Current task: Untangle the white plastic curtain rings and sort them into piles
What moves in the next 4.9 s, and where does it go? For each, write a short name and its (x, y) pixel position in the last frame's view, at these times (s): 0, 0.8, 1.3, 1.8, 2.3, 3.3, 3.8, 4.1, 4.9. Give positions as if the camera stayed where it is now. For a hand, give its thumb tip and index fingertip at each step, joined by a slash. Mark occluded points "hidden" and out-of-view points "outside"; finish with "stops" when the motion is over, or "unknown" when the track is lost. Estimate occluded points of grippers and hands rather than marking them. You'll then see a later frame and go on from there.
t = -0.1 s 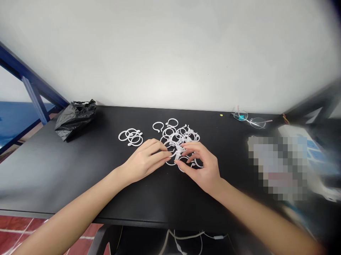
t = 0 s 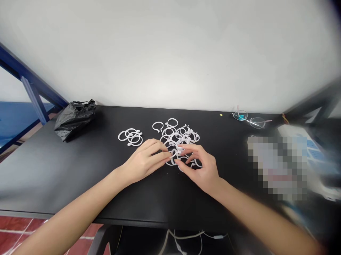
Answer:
white plastic curtain ring: (170, 154) (169, 153) (169, 153) (169, 154) (166, 152) (135, 138) stops
left hand: (167, 158)/(172, 157) (170, 163)/(174, 141) (171, 163)/(174, 144) (171, 162)/(173, 146) (169, 160)/(172, 142) (139, 132)/(134, 126) (171, 170)/(166, 166) (171, 165)/(170, 166) (168, 159)/(167, 158)
right hand: (179, 160)/(181, 150) (183, 159)/(180, 158) (183, 158)/(179, 159) (182, 159)/(179, 161) (182, 159)/(178, 154) (186, 157)/(179, 159) (186, 158)/(179, 159) (186, 157)/(179, 159) (180, 160)/(180, 151)

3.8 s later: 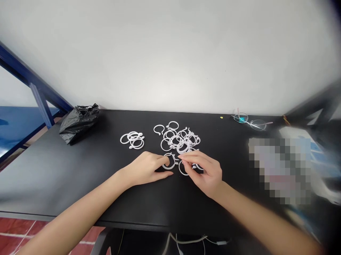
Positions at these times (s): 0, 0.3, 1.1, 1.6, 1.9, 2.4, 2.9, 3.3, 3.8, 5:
white plastic curtain ring: (169, 161) (173, 160) (171, 158) (170, 158) (169, 158) (170, 157) (170, 158) (170, 158) (169, 159) (138, 139)
left hand: (172, 173)/(167, 169) (172, 168)/(171, 169) (169, 162)/(168, 161) (171, 166)/(170, 164) (173, 168)/(171, 148) (173, 168)/(171, 150) (172, 165)/(171, 150) (173, 166)/(170, 151) (172, 168)/(171, 150) (142, 141)/(142, 132)
right hand: (187, 161)/(180, 162) (186, 160)/(179, 162) (181, 163)/(180, 154) (183, 161)/(179, 160) (184, 162)/(180, 162) (184, 163)/(180, 163) (184, 161)/(180, 164) (184, 162)/(181, 165) (183, 163)/(179, 165) (184, 161)/(178, 161)

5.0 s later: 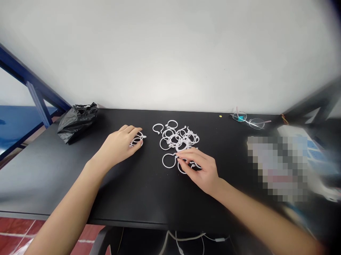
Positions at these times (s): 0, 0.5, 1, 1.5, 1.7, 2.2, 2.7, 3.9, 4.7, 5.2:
white plastic curtain ring: (137, 137) (144, 138) stops
white plastic curtain ring: (165, 143) (165, 143) (168, 147) (173, 147) (174, 151) (175, 151) (169, 156) (165, 159) (131, 133) hidden
left hand: (141, 140)/(141, 131) (151, 145)/(153, 137) (165, 157)/(171, 153) (168, 148)/(172, 153) (167, 145)/(171, 149) (168, 147)/(169, 151) (167, 146)/(171, 152) (174, 168)/(173, 150) (142, 136)/(140, 129) (147, 131)/(148, 123)
right hand: (182, 160)/(176, 160) (182, 160)/(177, 160) (184, 157)/(179, 157) (188, 149)/(184, 146) (187, 150)/(183, 145) (180, 157)/(186, 155) (188, 150)/(183, 145) (183, 163)/(175, 160) (190, 153)/(185, 144) (194, 151)/(187, 145)

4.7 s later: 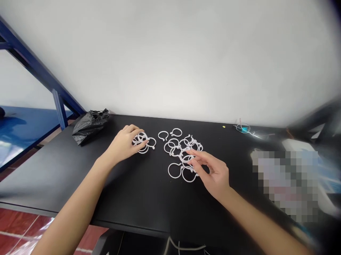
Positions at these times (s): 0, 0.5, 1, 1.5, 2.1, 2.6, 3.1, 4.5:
white plastic curtain ring: (177, 132) (177, 132) (177, 132) (186, 137) (183, 159) (187, 161) (189, 157) (139, 141)
white plastic curtain ring: (163, 135) (163, 135) (172, 135) (165, 151) stops
left hand: (149, 142)/(146, 135) (153, 138)/(155, 130) (168, 140)/(184, 136) (178, 141)/(183, 141) (188, 164)/(184, 162) (192, 171)/(192, 158) (190, 163)/(191, 150) (149, 143)/(145, 137)
right hand: (194, 162)/(189, 152) (198, 160)/(191, 153) (205, 155)/(198, 150) (202, 156)/(195, 151) (188, 165)/(185, 155) (193, 161)/(190, 157) (196, 163)/(194, 157) (195, 161)/(191, 154)

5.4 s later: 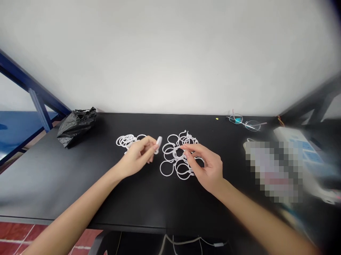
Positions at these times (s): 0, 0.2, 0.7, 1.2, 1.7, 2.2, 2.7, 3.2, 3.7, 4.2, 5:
white plastic curtain ring: (158, 145) (168, 153) (165, 156) (161, 166) (159, 167) (159, 166) (129, 138) (131, 138) (131, 135) stops
white plastic curtain ring: (173, 140) (173, 140) (173, 140) (173, 140) (173, 140) (173, 140) (173, 140) (173, 140) (172, 140) (171, 149) (166, 160)
left hand: (159, 146)/(156, 151) (167, 153)/(166, 158) (173, 162)/(170, 165) (174, 172)/(171, 158) (171, 167)/(167, 164) (172, 171)/(170, 160) (143, 141)/(136, 135) (146, 141)/(139, 135) (173, 136)/(171, 136) (168, 146)/(171, 146) (179, 174)/(177, 154)
right hand: (187, 155)/(182, 148) (177, 165)/(173, 155) (180, 159)/(175, 158) (175, 166)/(171, 168) (174, 169)/(171, 171) (174, 168)/(171, 171) (180, 161)/(175, 164) (182, 159)/(176, 160) (190, 153)/(184, 153) (178, 160)/(178, 152) (182, 166)/(177, 164)

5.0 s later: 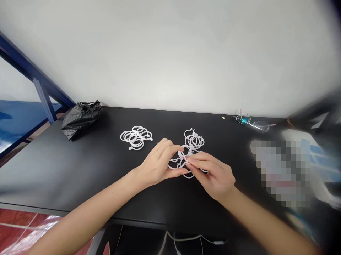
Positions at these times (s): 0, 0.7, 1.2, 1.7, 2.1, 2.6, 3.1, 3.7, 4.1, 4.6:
white plastic curtain ring: (177, 159) (145, 127) (141, 132) (140, 128) stops
white plastic curtain ring: (173, 146) (173, 146) (173, 146) (173, 146) (165, 147) (163, 148) (173, 146) (178, 154) (178, 155) (127, 141)
left hand: (189, 173)/(185, 152) (154, 133)/(151, 124) (143, 139)/(141, 130) (158, 142)/(165, 141) (157, 147)/(163, 149) (161, 154)/(164, 152) (172, 151)/(175, 145) (178, 164)/(171, 153) (178, 162)/(170, 153) (132, 147)/(136, 135)
right hand: (191, 165)/(187, 163) (193, 152)/(191, 146) (195, 152)/(191, 149) (196, 152)/(192, 149) (196, 151)/(192, 148) (196, 151)/(192, 148) (196, 150)/(192, 147) (192, 158)/(187, 156) (191, 159)/(185, 159) (193, 154)/(189, 150)

